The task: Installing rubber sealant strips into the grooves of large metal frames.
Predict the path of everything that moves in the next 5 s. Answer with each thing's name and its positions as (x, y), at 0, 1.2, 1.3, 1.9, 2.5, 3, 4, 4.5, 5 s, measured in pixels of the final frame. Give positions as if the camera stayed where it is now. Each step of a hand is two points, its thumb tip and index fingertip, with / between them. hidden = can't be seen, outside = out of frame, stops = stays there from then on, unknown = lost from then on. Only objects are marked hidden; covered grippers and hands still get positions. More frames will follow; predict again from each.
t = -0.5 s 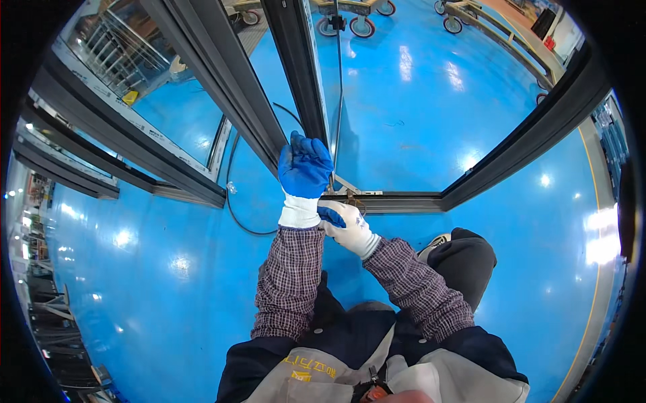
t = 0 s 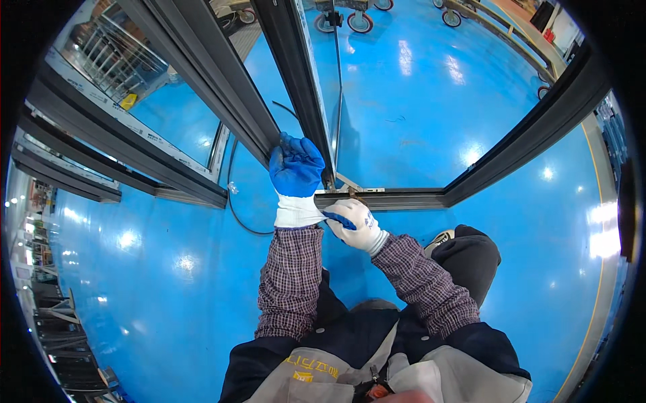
left hand: (280, 147)/(281, 134) (415, 265)/(440, 247) (425, 289)/(446, 272) (425, 331)/(432, 319) (428, 332)/(437, 317) (432, 320)/(439, 305) (417, 272)/(416, 247) (431, 289)/(435, 267) (254, 277)/(238, 263)
right hand: (330, 222)/(327, 212) (365, 229)/(357, 224) (368, 229)/(360, 224) (383, 315)/(367, 306) (371, 309)/(355, 296) (344, 308)/(328, 292) (368, 231)/(368, 218) (366, 228)/(368, 218) (390, 241)/(392, 237)

